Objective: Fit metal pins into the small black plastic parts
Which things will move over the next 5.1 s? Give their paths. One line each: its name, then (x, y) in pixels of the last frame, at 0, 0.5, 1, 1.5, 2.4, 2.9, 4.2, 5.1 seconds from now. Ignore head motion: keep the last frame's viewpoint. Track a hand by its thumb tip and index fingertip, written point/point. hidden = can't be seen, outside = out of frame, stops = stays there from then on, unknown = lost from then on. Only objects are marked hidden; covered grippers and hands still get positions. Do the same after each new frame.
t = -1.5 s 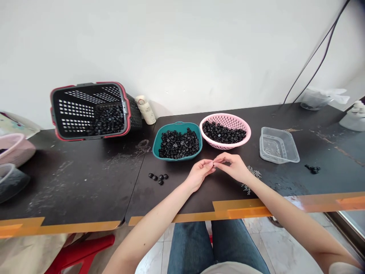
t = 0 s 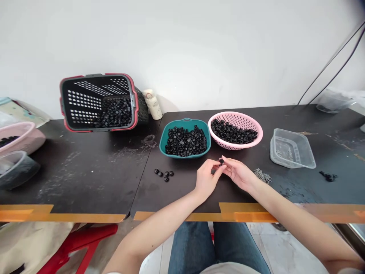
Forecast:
right hand: (222, 157)/(222, 160) (222, 159)/(223, 162) (222, 160)/(222, 165) (222, 162)/(219, 164) (224, 165)/(221, 165) stops

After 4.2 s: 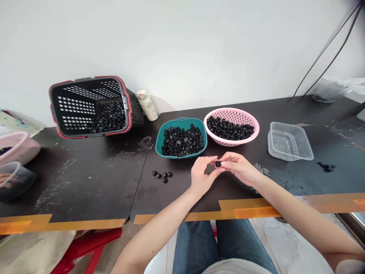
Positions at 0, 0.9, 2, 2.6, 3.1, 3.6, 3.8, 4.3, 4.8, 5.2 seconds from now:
small black plastic part: (218, 164) (218, 163) (209, 167) hidden hidden hidden (162, 171) stops
small black plastic part: hidden hidden hidden hidden hidden (187, 140) (219, 164) (220, 163) (216, 161) (216, 160)
small metal pin: hidden hidden hidden hidden hidden hidden (249, 179) (244, 167) (217, 158) (218, 159)
left hand: (221, 168)/(218, 159) (220, 168)/(220, 161) (210, 172)/(212, 167) (163, 166)/(162, 160) (180, 152)/(180, 151) (192, 145)/(192, 141) (222, 168)/(225, 164) (222, 168)/(224, 161) (218, 164)/(217, 160) (218, 163)/(217, 160)
right hand: (222, 165)/(222, 162) (221, 165)/(223, 162) (220, 161)/(221, 160) (222, 162)/(222, 164) (253, 176)/(252, 174) (253, 181)/(252, 184) (253, 181)/(251, 182) (246, 170)/(246, 173) (222, 159)/(218, 158) (221, 161)/(221, 159)

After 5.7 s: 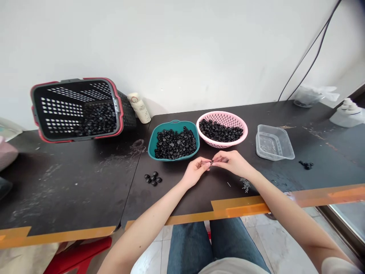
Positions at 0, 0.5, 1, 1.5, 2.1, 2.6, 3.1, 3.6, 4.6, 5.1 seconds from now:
small black plastic cap: hidden hidden (212, 133) (213, 155) (210, 159) (208, 160) (209, 160) (209, 160) (209, 165) (208, 166)
right hand: (214, 165)/(214, 163) (214, 134)/(218, 135) (212, 136)/(210, 132) (217, 155)/(217, 152) (212, 160)/(215, 158) (211, 163)/(215, 159) (212, 164)/(215, 159) (212, 164)/(216, 160) (212, 165)/(211, 159) (211, 168)/(209, 164)

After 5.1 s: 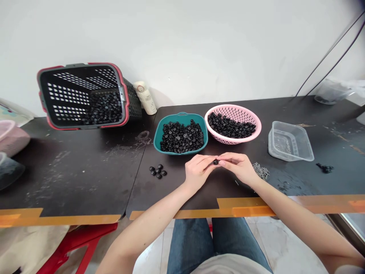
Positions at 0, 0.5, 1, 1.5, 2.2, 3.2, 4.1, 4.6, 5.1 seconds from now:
small black plastic part: (216, 162) (216, 160) (217, 160) (217, 161) (219, 166) (219, 166) (221, 169) (218, 166) (218, 164)
small black plastic cap: (216, 161) (217, 160) (217, 160) (218, 161) (220, 166) (219, 166) (221, 169) (218, 166) (218, 164)
left hand: (217, 165)/(218, 159) (217, 164)/(218, 156) (217, 163)/(218, 156) (217, 164)/(219, 157) (221, 170)/(223, 162) (220, 169)/(223, 162) (223, 173)/(225, 165) (220, 170)/(223, 162) (221, 169)/(222, 158)
right hand: (220, 164)/(218, 160) (220, 160)/(219, 155) (220, 161)/(218, 158) (222, 162)/(222, 162) (223, 168)/(229, 162) (223, 169)/(228, 165) (224, 172)/(231, 163) (221, 168)/(234, 165) (221, 166)/(230, 162)

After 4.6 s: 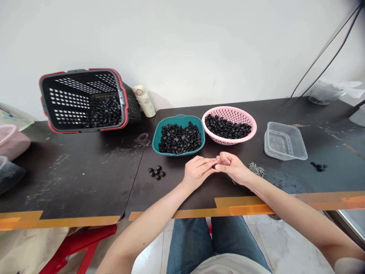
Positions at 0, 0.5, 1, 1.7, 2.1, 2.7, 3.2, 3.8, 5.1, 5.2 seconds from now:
small black plastic part: (214, 166) (214, 164) (187, 170) hidden hidden hidden hidden hidden hidden hidden
small black plastic cap: (214, 166) (214, 164) (187, 170) hidden hidden hidden hidden hidden hidden hidden
small black plastic part: hidden hidden hidden hidden hidden hidden hidden (176, 137) (210, 163) (210, 163)
small metal pin: (233, 182) (233, 182) (234, 182) (217, 169) (216, 160) (216, 159) (215, 159) (214, 160) (214, 162) (213, 163)
left hand: (217, 170)/(219, 162) (217, 169)/(218, 158) (190, 173)/(191, 168) (160, 147)/(159, 143) (180, 149)/(181, 145) (185, 134)/(184, 136) (177, 136)/(176, 137) (179, 139)/(178, 139) (217, 169)/(211, 165) (217, 169)/(211, 164)
right hand: (217, 168)/(230, 165) (217, 166)/(226, 162) (236, 182)/(238, 178) (220, 171)/(219, 169) (218, 163)/(216, 160) (218, 160)/(217, 160) (218, 161)/(216, 161) (217, 162)/(215, 162) (216, 164)/(218, 164) (216, 164)/(218, 165)

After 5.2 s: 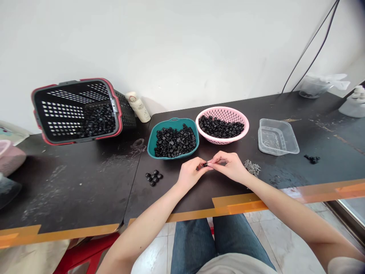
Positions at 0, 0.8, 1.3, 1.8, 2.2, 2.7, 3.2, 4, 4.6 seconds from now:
small black plastic cap: hidden hidden (219, 135) (216, 139) (207, 155) (206, 158) (205, 159) (205, 163) (204, 163)
left hand: (212, 170)/(206, 165) (209, 162)/(210, 162) (208, 163)/(208, 160) (207, 162)/(208, 160) (205, 162)/(204, 159) (206, 163)/(205, 160) (207, 164)/(205, 161) (210, 169)/(205, 161) (207, 167)/(208, 160)
right hand: (211, 165)/(213, 165) (213, 163)/(212, 159) (219, 136)/(221, 137) (216, 136)/(212, 138) (209, 155)/(208, 156) (208, 158)/(209, 159) (208, 159)/(208, 160) (207, 162)/(206, 163) (207, 163)/(209, 163)

